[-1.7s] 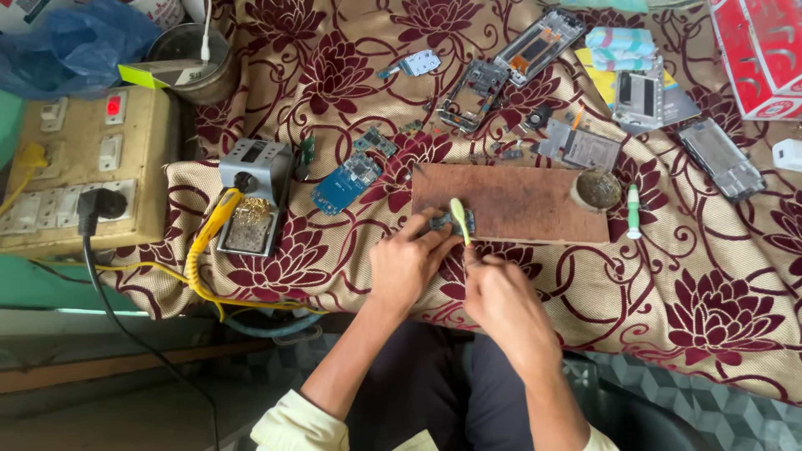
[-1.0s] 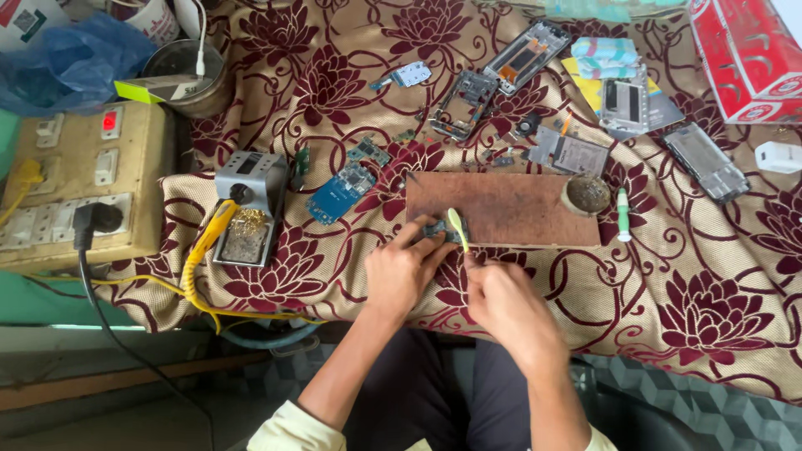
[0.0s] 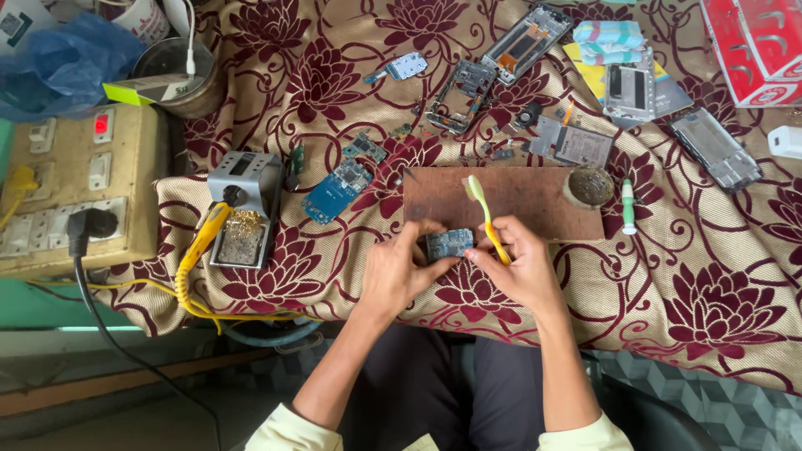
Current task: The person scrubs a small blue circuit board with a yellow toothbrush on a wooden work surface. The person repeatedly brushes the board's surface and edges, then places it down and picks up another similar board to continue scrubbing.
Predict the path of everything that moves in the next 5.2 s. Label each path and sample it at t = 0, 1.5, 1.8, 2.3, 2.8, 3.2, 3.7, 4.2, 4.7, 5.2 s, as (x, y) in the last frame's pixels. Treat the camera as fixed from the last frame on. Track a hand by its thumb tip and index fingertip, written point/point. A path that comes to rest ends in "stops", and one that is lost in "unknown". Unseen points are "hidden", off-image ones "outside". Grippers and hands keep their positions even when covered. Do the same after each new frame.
yellow toothbrush: (487, 219) (463, 237) (463, 238) (493, 227) (491, 227) (492, 226) (486, 229) (476, 238) (477, 238) (482, 233)
small blue circuit board: (450, 244) (452, 264) (450, 264) (462, 263) (461, 263) (458, 265) (457, 269) stops
left hand: (452, 266)/(433, 230) (444, 260)/(415, 249) (441, 262)/(417, 244) (434, 248)/(393, 254) (396, 239)/(371, 267) (433, 256)/(429, 254) (447, 267)/(444, 264) stops
right hand: (472, 252)/(482, 232) (465, 267)/(464, 255) (464, 267)/(465, 259) (482, 266)/(486, 264) (482, 265)/(487, 262) (479, 263)/(481, 265) (471, 265)/(474, 267) stops

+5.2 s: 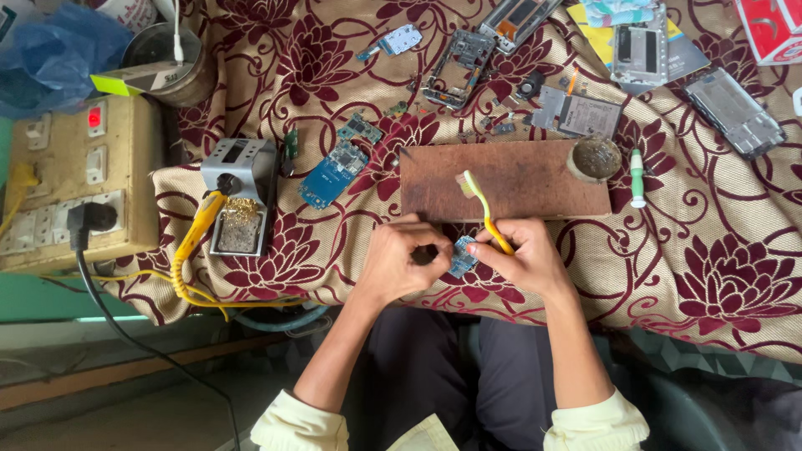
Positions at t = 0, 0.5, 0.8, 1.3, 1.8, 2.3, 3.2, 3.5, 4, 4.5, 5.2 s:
yellow toothbrush: (486, 213) (490, 207) (488, 211) (485, 215) (486, 213) (487, 209) (523, 180) (506, 180) (510, 171) (487, 188) (490, 178)
small blue circuit board: (461, 256) (464, 254) (465, 257) (462, 258) (465, 257) (464, 257) (478, 223) (482, 226) (461, 229) (456, 228) (464, 211)
left hand: (446, 254)/(445, 250) (453, 246)/(441, 248) (461, 258)/(443, 251) (448, 259)/(450, 251) (454, 254)/(449, 251) (447, 253)/(446, 251) (426, 221)/(410, 199) (467, 247)/(446, 220) (462, 240)/(431, 192) (450, 225)/(438, 201) (460, 238)/(433, 200)
right hand: (473, 250)/(477, 249) (475, 245)/(480, 246) (475, 246)/(477, 245) (472, 249)/(477, 248) (473, 247)/(477, 247) (474, 246)/(478, 248) (497, 208)/(513, 171) (481, 214)/(484, 204) (488, 198)/(495, 177) (459, 214)/(466, 204) (477, 196)/(479, 213)

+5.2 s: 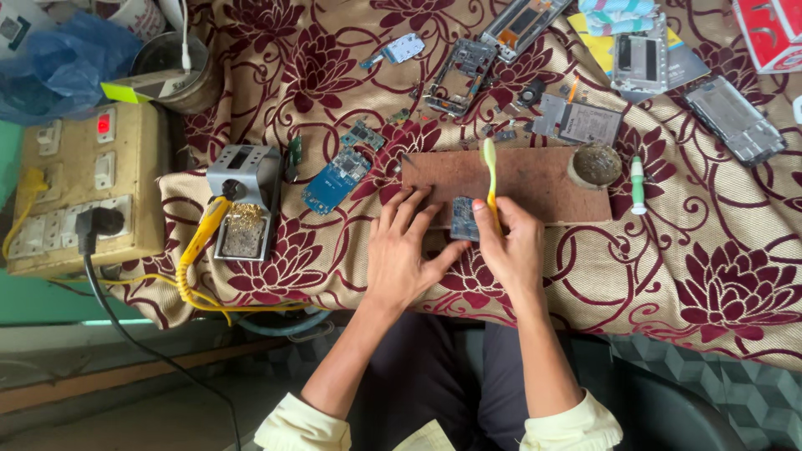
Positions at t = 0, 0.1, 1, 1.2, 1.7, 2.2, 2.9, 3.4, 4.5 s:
yellow toothbrush: (493, 187) (488, 190) (483, 196) (483, 197) (485, 216) (466, 230) (463, 229) (464, 233) (474, 247)
small blue circuit board: (466, 218) (458, 210) (450, 208) (448, 210) (451, 208) (446, 213) stops
left hand: (462, 245)/(436, 207) (451, 233)/(437, 205) (443, 231)/(425, 198) (439, 228)/(421, 191) (443, 226)/(434, 201) (446, 232)/(444, 213) (443, 229)/(440, 213) stops
right hand: (479, 204)/(481, 220) (479, 207)/(476, 212) (474, 218)/(473, 202) (487, 213)/(472, 201) (485, 246)/(488, 214) (469, 251)/(466, 226) (468, 247)/(462, 226) (468, 248)/(462, 226) (484, 278)/(480, 255)

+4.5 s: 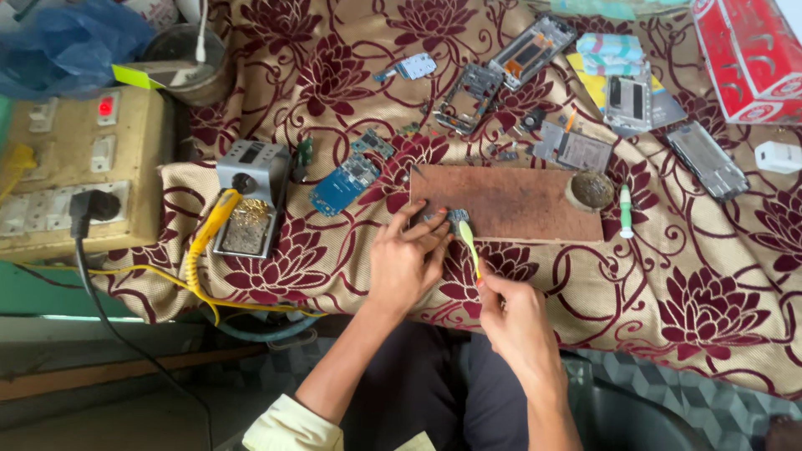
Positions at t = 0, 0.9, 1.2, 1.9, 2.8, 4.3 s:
yellow toothbrush: (475, 259) (475, 232) (479, 243) (470, 225) (465, 245) (468, 238)
right hand: (486, 289)/(480, 267) (484, 256)/(480, 240) (484, 262)/(483, 241) (477, 243)/(472, 229) (473, 270)/(465, 251) (478, 259)/(472, 244)

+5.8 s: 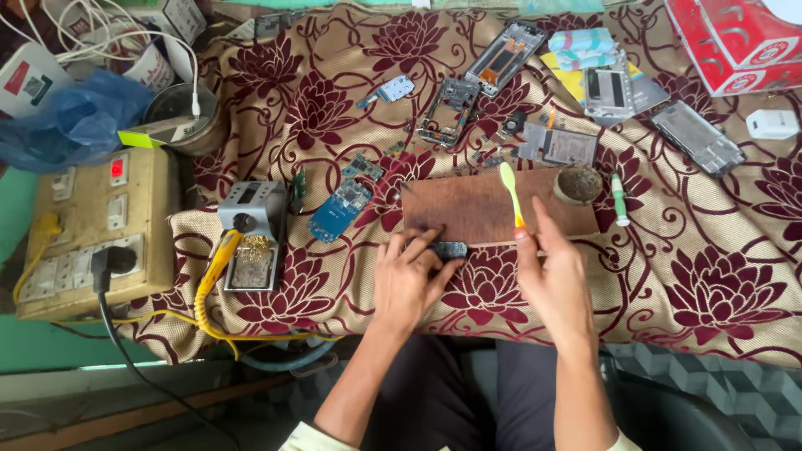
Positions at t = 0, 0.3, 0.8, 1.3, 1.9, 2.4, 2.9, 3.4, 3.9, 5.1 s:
yellow toothbrush: (516, 205) (508, 219) (479, 231) (488, 225) (487, 229) (480, 224) (473, 229) (461, 243) (459, 240) (467, 238)
small blue circuit board: (446, 251) (446, 245) (447, 236) (458, 237) (458, 243) (449, 234) (452, 233) (453, 222) stops
left hand: (459, 263)/(435, 265) (450, 249)/(435, 241) (431, 237)/(425, 230) (458, 260)/(444, 223) (442, 249)/(449, 235) (433, 239)/(426, 218) (441, 249)/(431, 217) (444, 246)/(438, 232) (442, 249)/(436, 248) (443, 248)/(438, 240)
right hand: (524, 235)/(535, 205) (486, 239)/(500, 255) (462, 263)/(474, 245) (479, 253)/(481, 234) (478, 254)/(478, 236) (485, 250)/(485, 220) (482, 259)/(479, 223) (473, 269)/(463, 236) (474, 270)/(457, 238) (479, 280)/(467, 239)

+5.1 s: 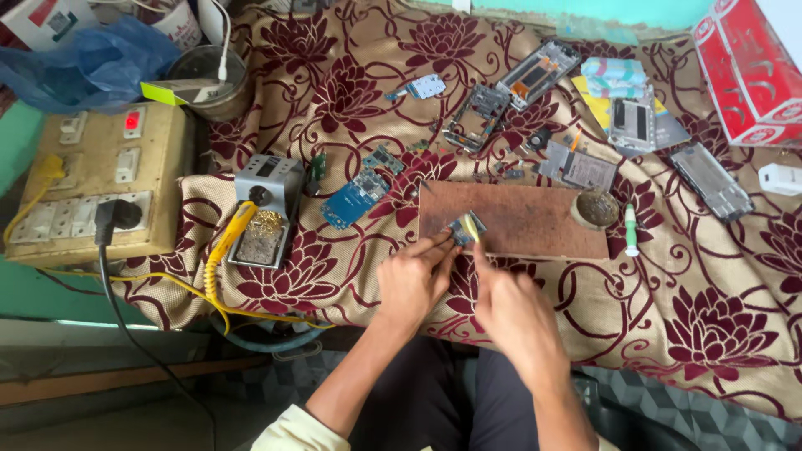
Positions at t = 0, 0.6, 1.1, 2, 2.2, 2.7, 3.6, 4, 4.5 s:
yellow toothbrush: (479, 244) (476, 242) (473, 241) (503, 263) (497, 266) (487, 267) (478, 253) stops
small blue circuit board: (465, 231) (464, 228) (464, 228) (463, 243) (461, 247) (469, 238) (470, 238) (468, 240) (459, 241)
left hand: (454, 252)/(450, 244) (447, 269)/(464, 245) (449, 268)/(459, 251) (473, 261)/(449, 255) (473, 263)/(455, 246) (467, 258)/(455, 244) stops
right hand: (487, 288)/(478, 245) (481, 292)/(479, 242) (476, 290)/(477, 248) (512, 303)/(507, 250) (515, 300)/(504, 266) (510, 304)/(496, 265) (495, 299)/(485, 246) (470, 306)/(489, 253) (482, 297)/(488, 250)

